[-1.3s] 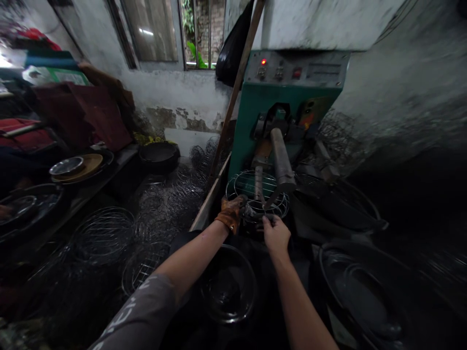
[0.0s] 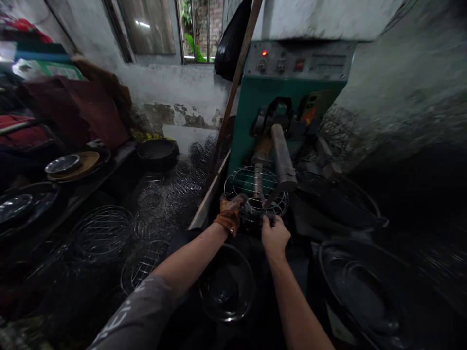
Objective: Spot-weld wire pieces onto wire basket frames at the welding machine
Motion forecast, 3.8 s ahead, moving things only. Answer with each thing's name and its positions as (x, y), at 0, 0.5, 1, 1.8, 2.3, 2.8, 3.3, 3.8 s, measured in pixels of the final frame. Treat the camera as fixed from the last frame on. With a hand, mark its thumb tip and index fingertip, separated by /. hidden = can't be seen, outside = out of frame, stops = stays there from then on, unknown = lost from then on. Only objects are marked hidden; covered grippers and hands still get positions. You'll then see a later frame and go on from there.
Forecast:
short wire piece: hidden hidden hidden hidden (220, 272) (217, 326) (267, 224) (266, 225)
left hand: (241, 194)/(235, 195) (245, 197)/(249, 202) (239, 189)/(238, 185) (237, 193)/(230, 188) (236, 196)/(229, 191) unknown
right hand: (266, 216)/(265, 219) (268, 215)/(266, 215) (219, 303)/(213, 300) (215, 292)/(208, 287) (217, 284)/(209, 280) (218, 338)/(214, 336) (259, 220)/(260, 225) (259, 221)/(264, 224)

